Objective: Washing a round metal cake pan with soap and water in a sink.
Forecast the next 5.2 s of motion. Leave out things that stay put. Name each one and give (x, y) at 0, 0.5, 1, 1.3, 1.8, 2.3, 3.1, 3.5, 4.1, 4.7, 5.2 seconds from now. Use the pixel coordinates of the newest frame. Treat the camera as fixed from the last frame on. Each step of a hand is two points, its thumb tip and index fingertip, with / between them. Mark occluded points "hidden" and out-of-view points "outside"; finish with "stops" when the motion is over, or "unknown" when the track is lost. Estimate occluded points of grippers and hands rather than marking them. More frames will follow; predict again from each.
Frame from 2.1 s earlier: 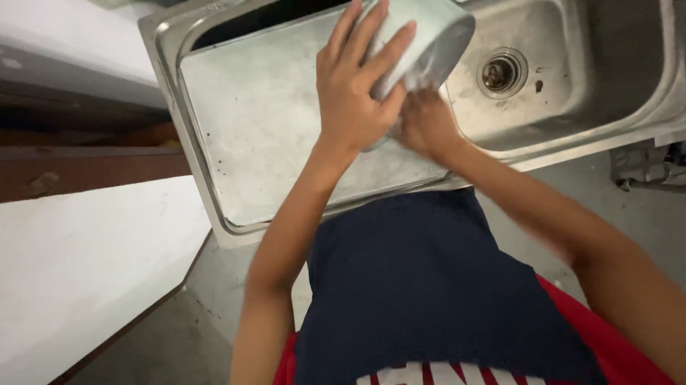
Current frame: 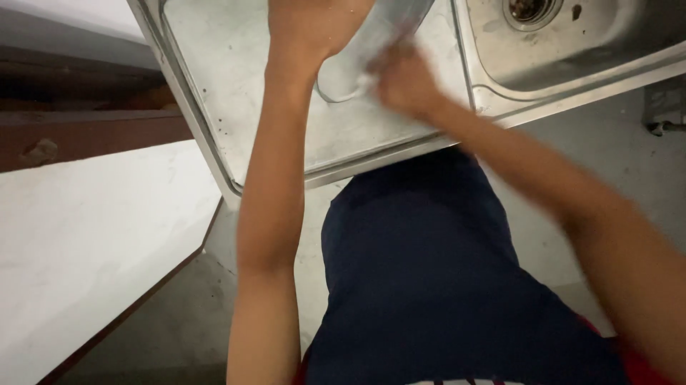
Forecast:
round metal cake pan: hidden (361, 34) (356, 31) (352, 29) (351, 47) (353, 51) (358, 16) outside outside outside outside
soapy yellow-green sponge: hidden (364, 67) hidden hidden hidden hidden (357, 67) (387, 30) outside outside (376, 52)
right hand: (369, 76)/(376, 53) (355, 97)/(351, 77) (349, 83)/(352, 57) (353, 86)/(350, 69) (374, 72)/(377, 42) (369, 106)/(373, 90) (342, 104)/(346, 69) (388, 51)/(391, 25) (413, 22)/outside (418, 54)/(435, 7) (373, 86)/(374, 56)

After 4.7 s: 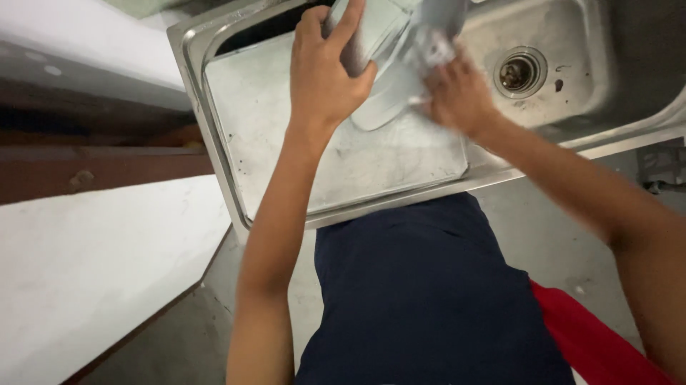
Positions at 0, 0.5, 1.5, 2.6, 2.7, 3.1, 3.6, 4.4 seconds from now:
round metal cake pan: (399, 48) (390, 44) (401, 52) (406, 57) (407, 59) (419, 58) (422, 49) (410, 70)
soapy yellow-green sponge: (435, 53) (369, 110) hidden (437, 43) (432, 51) hidden hidden (428, 68)
left hand: (371, 63)/outside (347, 51)/outside (387, 59)/(351, 8) (375, 90)/(356, 21) (375, 89)/(356, 23) (379, 88)/(356, 25) (373, 77)/(347, 22) (390, 82)/(391, 11)
right hand: (406, 112)/(420, 76) (366, 137)/(367, 113) (362, 136)/(361, 124) (423, 81)/(421, 66) (416, 89)/(419, 74) (388, 143)/(387, 124) (374, 142)/(379, 116) (431, 105)/(423, 84)

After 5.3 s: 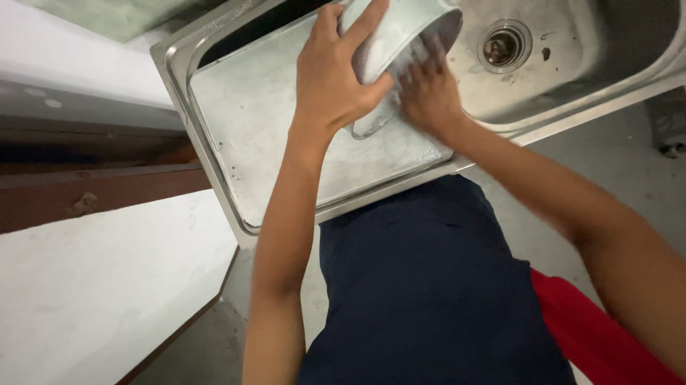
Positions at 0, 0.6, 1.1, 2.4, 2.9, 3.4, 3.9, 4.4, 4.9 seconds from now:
round metal cake pan: (399, 51) (401, 49) (398, 56) (355, 50) (361, 56) (367, 55) (382, 67) (358, 88) (362, 87)
soapy yellow-green sponge: hidden hidden hidden hidden hidden (409, 52) (357, 134) (335, 134) (339, 128)
left hand: (389, 76)/outside (401, 71)/outside (390, 62)/outside (338, 74)/(330, 10) (345, 75)/(343, 12) (341, 87)/(335, 27) (329, 88)/(308, 53) (307, 114)/(293, 98) (314, 115)/(299, 97)
right hand: (392, 99)/(400, 72) (416, 83)/(416, 53) (398, 145)/(391, 112) (357, 130)/(350, 108) (385, 80)/(387, 74) (406, 96)/(402, 85) (359, 131)/(349, 123) (349, 147)/(350, 143) (349, 144)/(352, 138)

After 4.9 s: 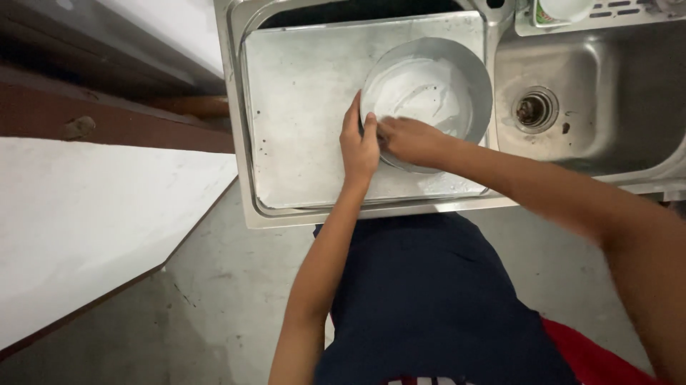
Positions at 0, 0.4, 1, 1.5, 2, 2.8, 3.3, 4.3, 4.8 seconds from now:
round metal cake pan: (426, 104) (426, 108) (427, 107) (427, 108) (428, 110) (430, 105) (444, 108) (479, 93) (475, 100)
soapy yellow-green sponge: (383, 135) (436, 77) (394, 93) (394, 101) (399, 123) (407, 156) (539, 116) (459, 110) (462, 85)
left hand: (371, 114)/(360, 92) (371, 116)/(360, 95) (370, 115)/(359, 92) (370, 117)/(361, 92) (371, 113)/(363, 91) (371, 106)/(363, 89) (465, 177)/(455, 150) (427, 113)/(422, 135) (427, 127)/(418, 145)
right hand: (388, 153)/(391, 148) (450, 97)/(445, 87) (408, 117)/(398, 109) (405, 121)/(397, 106) (392, 141)/(383, 138) (417, 160)/(418, 153) (567, 104)/(566, 85) (444, 151)/(447, 114) (438, 132)/(445, 68)

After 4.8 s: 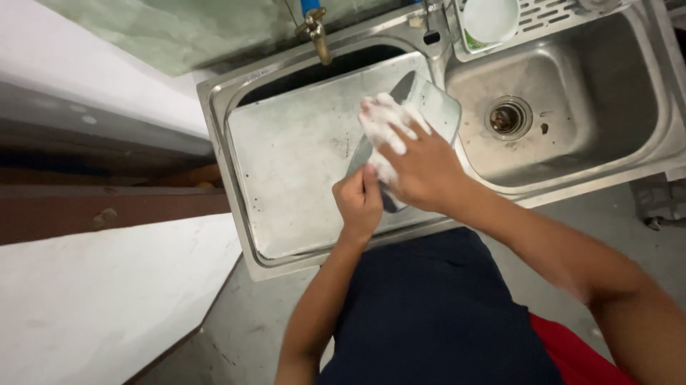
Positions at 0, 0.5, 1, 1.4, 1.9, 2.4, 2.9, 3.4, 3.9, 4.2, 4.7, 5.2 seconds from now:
round metal cake pan: (409, 134) (397, 142) (402, 169) (406, 167) (396, 155) (412, 156) (385, 165) (386, 172) (394, 165) (407, 149) (400, 164) (408, 170)
soapy yellow-green sponge: (386, 126) (418, 120) (442, 116) (382, 145) (452, 113) (397, 158) (417, 125) (415, 114) (404, 134) (405, 137) (427, 113) (433, 119)
left hand: (373, 165)/(374, 180) (348, 163)/(356, 183) (338, 184)/(347, 203) (340, 182)/(347, 202) (327, 173)/(332, 179) (401, 193)/(374, 128) (385, 203)/(344, 150) (371, 216)/(327, 176) (401, 204)/(358, 141) (405, 193)/(367, 135) (402, 204)/(367, 148) (401, 209)/(364, 158)
right hand: (380, 168)/(365, 117) (407, 141)/(400, 115) (435, 103)/(432, 107) (391, 175)/(374, 147) (453, 116)/(434, 110) (400, 179)/(398, 154) (409, 138)/(404, 125) (419, 117)/(399, 106) (391, 150)/(377, 113) (404, 170)/(395, 131) (415, 128)/(408, 98) (437, 105)/(410, 109)

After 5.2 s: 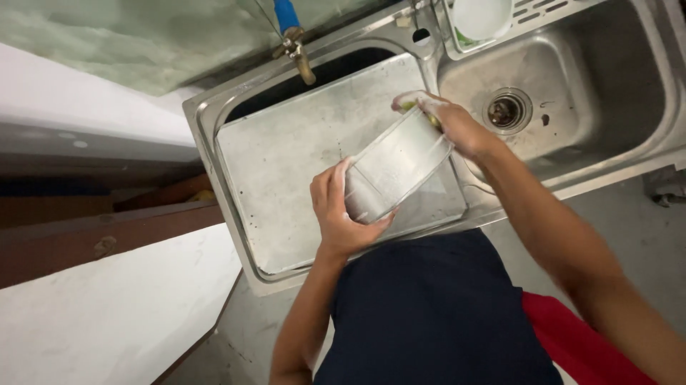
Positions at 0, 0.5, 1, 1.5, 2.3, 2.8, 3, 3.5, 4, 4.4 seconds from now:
round metal cake pan: (397, 166) (408, 165) (399, 159) (420, 142) (397, 166) (408, 164) (422, 151) (400, 159) (387, 168) (375, 166)
soapy yellow-green sponge: (420, 110) (416, 150) (439, 127) (392, 141) (431, 103) (440, 104) (386, 142) (431, 103) (419, 126) (425, 117)
left hand: (393, 206)/(349, 157) (403, 207)/(360, 158) (400, 206)/(351, 139) (408, 195)/(367, 142) (395, 211)/(345, 167) (410, 213)/(357, 155) (410, 202)/(372, 147) (393, 205)/(346, 156) (387, 208)/(340, 161) (367, 220)/(315, 177)
right hand: (422, 96)/(397, 101) (419, 183)/(406, 151) (444, 134)/(432, 110) (402, 190)/(389, 152) (426, 118)/(420, 100) (433, 112)/(424, 104) (388, 177)/(379, 146) (426, 101)/(405, 105) (408, 149)/(401, 127) (411, 109)/(397, 120)

